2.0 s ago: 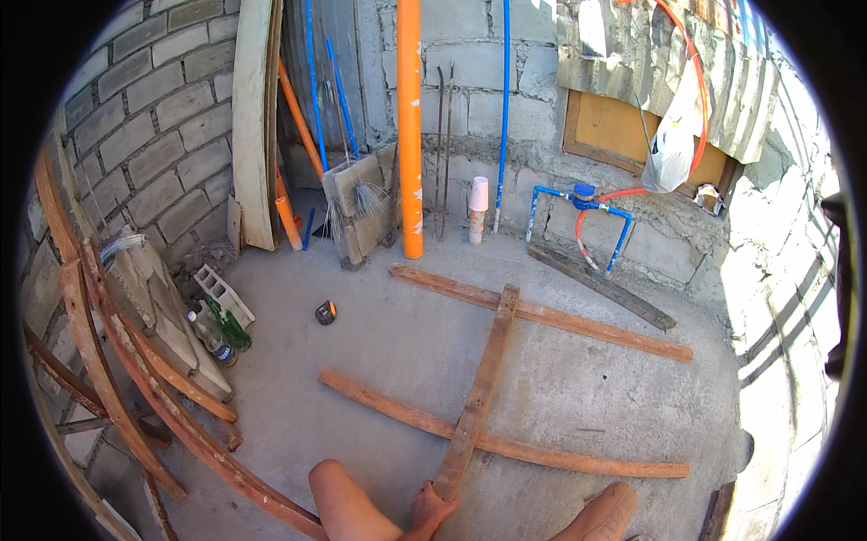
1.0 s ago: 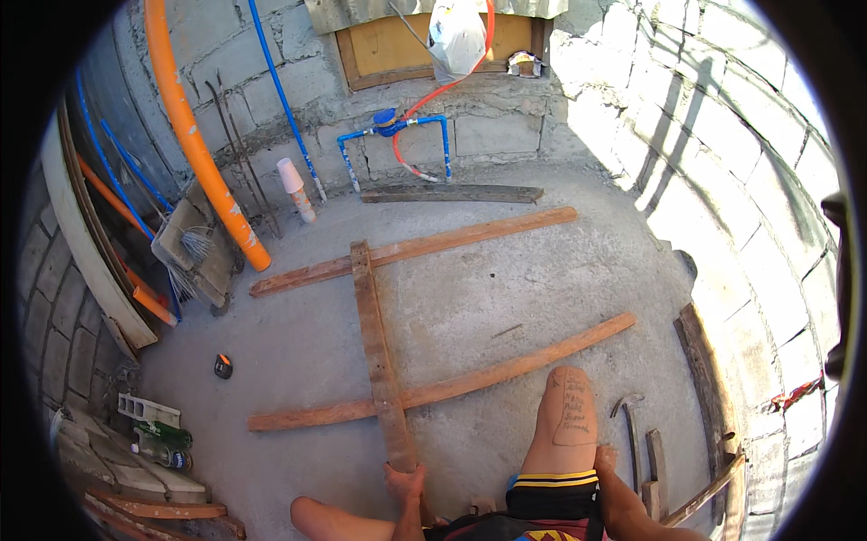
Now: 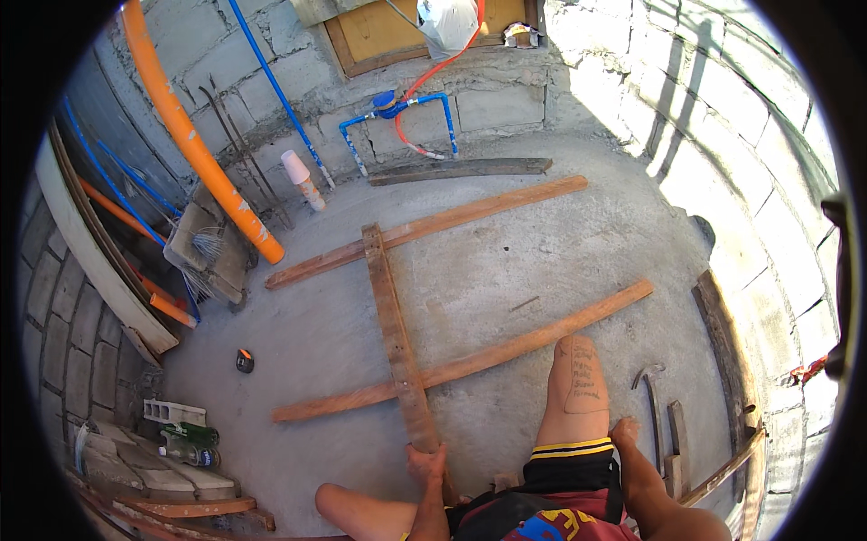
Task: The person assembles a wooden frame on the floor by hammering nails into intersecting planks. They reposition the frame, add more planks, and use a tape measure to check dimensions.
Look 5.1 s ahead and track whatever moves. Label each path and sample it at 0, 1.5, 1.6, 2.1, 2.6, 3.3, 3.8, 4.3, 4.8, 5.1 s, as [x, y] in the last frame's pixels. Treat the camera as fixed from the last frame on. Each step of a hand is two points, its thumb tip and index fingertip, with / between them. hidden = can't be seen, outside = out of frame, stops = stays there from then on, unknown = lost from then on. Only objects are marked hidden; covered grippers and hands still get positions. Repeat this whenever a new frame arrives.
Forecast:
short plank with white paint streaks: [725, 468] [725, 468] [725, 468] [725, 468] [725, 468] [722, 482] [711, 480] [720, 320] [539, 249] [540, 251]
left hand: [444, 447]/[412, 444] [432, 449]/[402, 444] [434, 446]/[404, 437] [429, 427]/[401, 414] [421, 411]/[397, 399] [447, 394]/[416, 374] [433, 408]/[401, 392] [432, 419]/[395, 411] stops
right hand: [606, 435]/[635, 416] [593, 440]/[622, 420] [593, 439]/[623, 420] [590, 436]/[620, 420] [652, 526]/[652, 537] [669, 501]/[656, 491] [649, 497]/[642, 504] [679, 408]/[679, 409] [558, 318]/[579, 305] [556, 331]/[582, 300]

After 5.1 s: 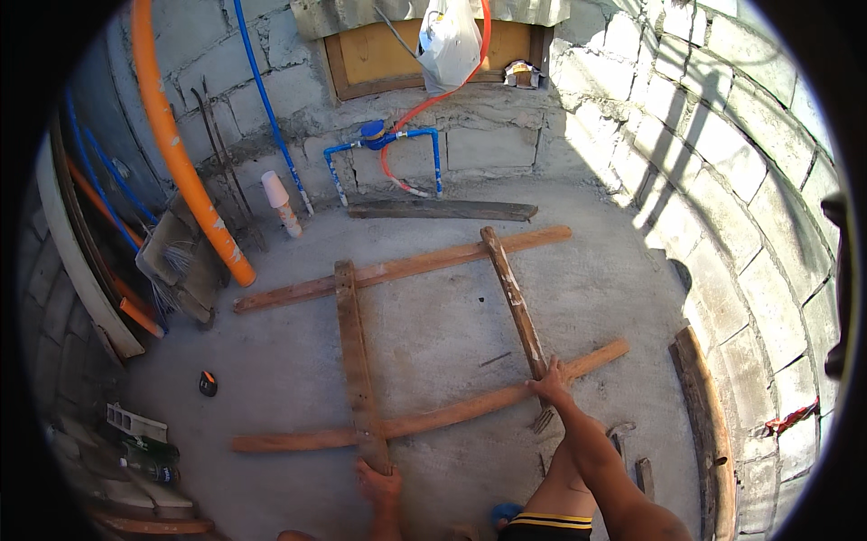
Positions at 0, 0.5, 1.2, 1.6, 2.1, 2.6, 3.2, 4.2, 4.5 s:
claw hammer: [620, 440] [620, 440] [619, 459] [631, 432] [607, 394] [606, 366] [596, 261] [523, 174] [533, 197]
left hand: [392, 470]/[357, 459] [388, 465]/[354, 458] [381, 474]/[353, 479] [356, 434]/[331, 427] [319, 449]/[305, 434] [365, 342]/[344, 324] [357, 313]/[332, 298] [358, 316]/[330, 305] [364, 314]/[336, 305]
right hand: [526, 387]/[555, 356] [626, 405]/[634, 402] [617, 488]/[624, 480] [624, 425]/[615, 432] [610, 402]/[608, 407] [618, 390]/[612, 394] [618, 308]/[626, 299] [565, 206]/[565, 206] [583, 226]/[579, 212]

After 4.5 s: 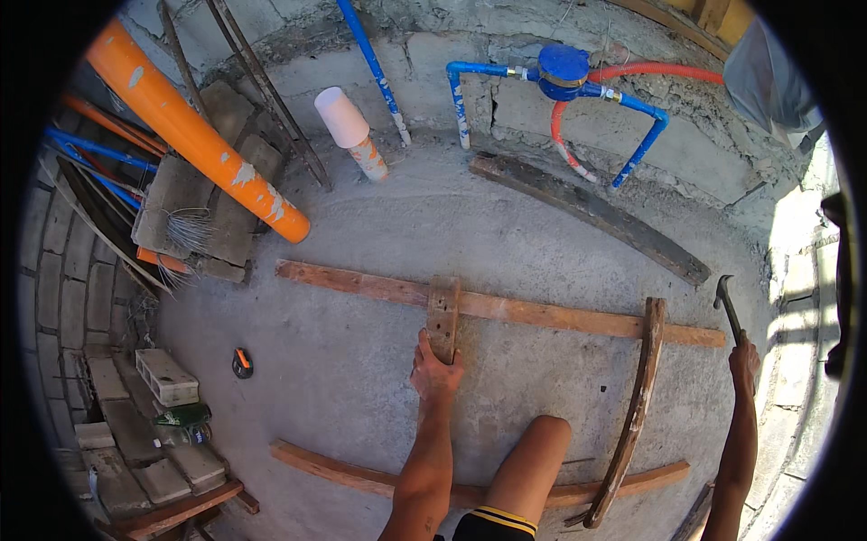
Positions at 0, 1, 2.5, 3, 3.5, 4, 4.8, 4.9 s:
short plank with white paint streaks: [638, 410] [638, 410] [627, 430] [618, 413] [617, 413] [618, 416] [624, 435] [624, 435]
claw hammer: [734, 325] outside outside outside stops
bunch of nails: [576, 519] [576, 519] [576, 519] [576, 519] [576, 519] [576, 519] [575, 503] [569, 503]
left hand: [455, 355]/[419, 331] [406, 494]/[386, 472] [593, 472]/[629, 451] [629, 431]/[609, 407] [624, 429]/[608, 419] [633, 421]/[613, 411] [575, 512]/[579, 499] [569, 508]/[572, 495]
right hand: [740, 349]/[747, 326] outside outside outside outside outside stops

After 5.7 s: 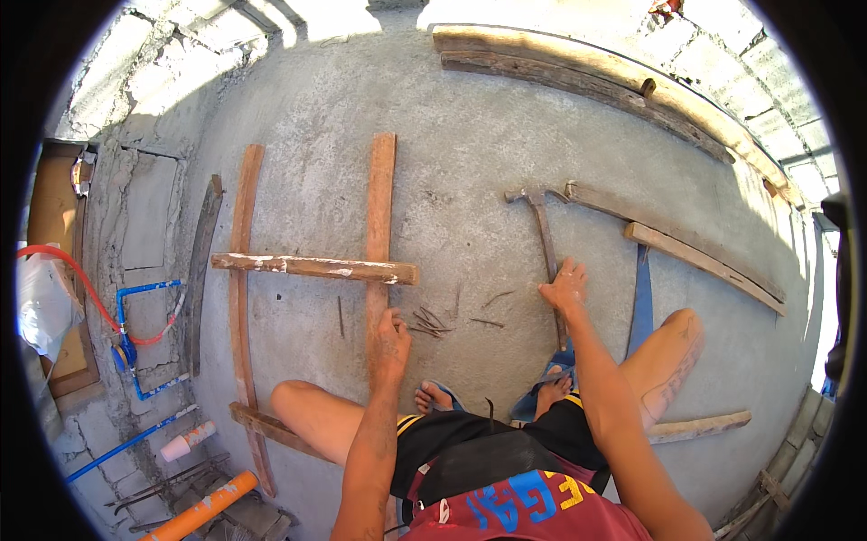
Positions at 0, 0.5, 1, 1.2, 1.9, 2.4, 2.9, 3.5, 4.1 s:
claw hammer: [549, 254] [549, 254] [549, 254] [549, 254] [554, 253] [527, 249] [527, 250] [528, 241] [521, 247]
single nail: [488, 322] [484, 324] [478, 257] [478, 257] [480, 248] [478, 219] [478, 215] stops
left hand: [406, 328]/[401, 315] [485, 333]/[493, 325] [470, 279]/[456, 273] [457, 297]/[451, 290] [480, 268]/[476, 264] [485, 239]/[469, 230] [483, 238]/[454, 221] [479, 234]/[451, 218] [480, 234]/[446, 218]
right hand: [545, 288]/[568, 262] [543, 286]/[570, 261] [544, 283]/[572, 259] [543, 283]/[570, 262] [542, 253]/[545, 263] [527, 276]/[538, 272] [531, 272]/[541, 269] [524, 267]/[534, 268] [522, 269]/[533, 269]

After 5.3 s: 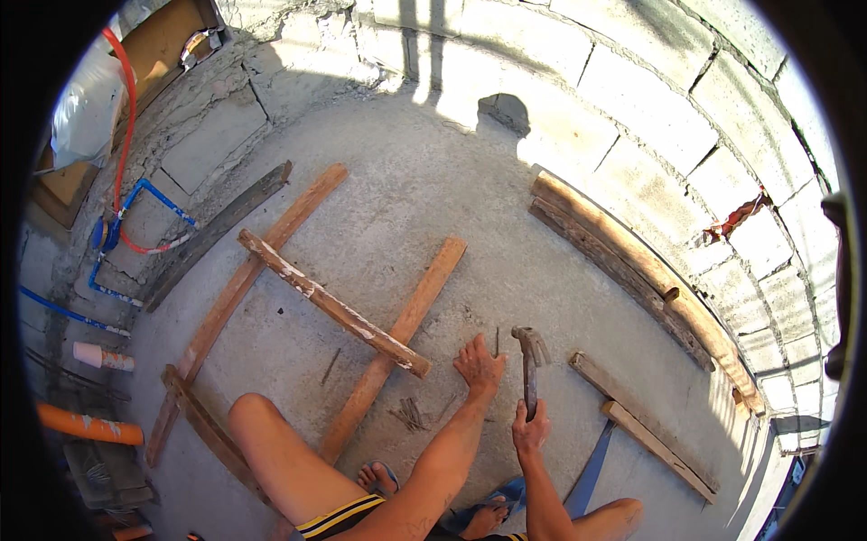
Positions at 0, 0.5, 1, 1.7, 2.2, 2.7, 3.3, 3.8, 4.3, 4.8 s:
short plank with white paint streaks: [332, 306] [332, 306] [332, 306] [331, 301] [300, 300] [292, 285] [296, 302] [303, 299] stops
claw hammer: [530, 380] [542, 421] [525, 394] [534, 428] [541, 420] [518, 415] [404, 322] [380, 274] [342, 221] [342, 204]
single nail: [497, 341] [489, 418] [337, 347] hidden hidden hidden [313, 229] [339, 215] stops
left hand: [502, 359]/[479, 338] [476, 415]/[473, 407] [347, 355]/[343, 355] [304, 305]/[308, 276] [300, 319]/[286, 304] [294, 264]/[291, 263] [321, 225]/[330, 231] [341, 217]/[339, 219] stops
right hand: [522, 403]/[530, 408] [542, 406]/[541, 417] [515, 400]/[520, 407] [524, 428]/[527, 437] [532, 427]/[535, 435] [505, 428]/[512, 433] [393, 335]/[410, 332] [364, 297]/[387, 296] [336, 233]/[355, 222] [336, 228]/[347, 217]

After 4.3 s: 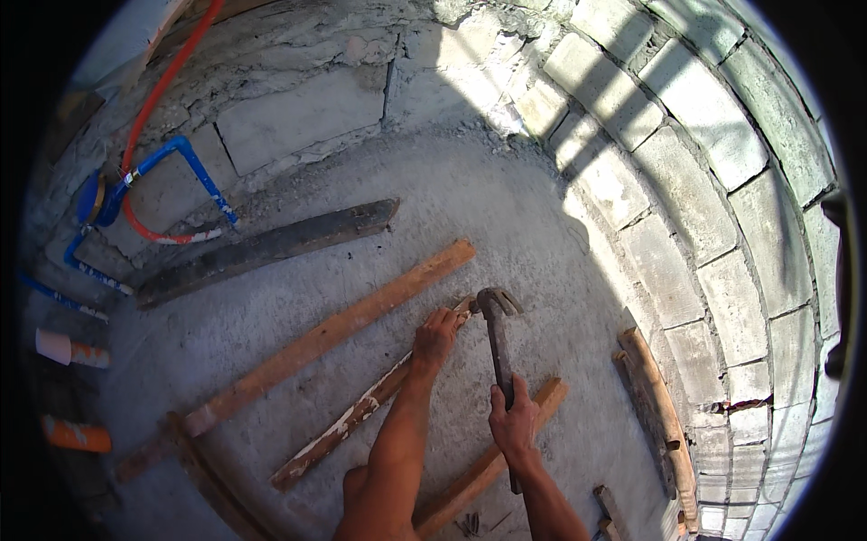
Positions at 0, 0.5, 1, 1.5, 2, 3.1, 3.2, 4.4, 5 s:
claw hammer: [503, 369] [519, 359] [540, 351] [566, 365] [560, 354] [527, 345] [546, 340] [625, 361] [650, 328]
left hand: [460, 320]/[454, 318] [460, 321]/[454, 318] [460, 321]/[454, 319] [459, 328]/[449, 315] [421, 364]/[408, 350] [422, 373]/[411, 352] [422, 373]/[411, 352] [418, 360]/[407, 335] [423, 365]/[409, 338]
right hand: [498, 388]/[514, 373] [508, 390]/[523, 381] [517, 387]/[529, 384] [543, 402]/[553, 400] [526, 404]/[536, 403] [514, 358]/[528, 367] [534, 361]/[542, 370] [587, 392]/[578, 396] [621, 371]/[618, 378]

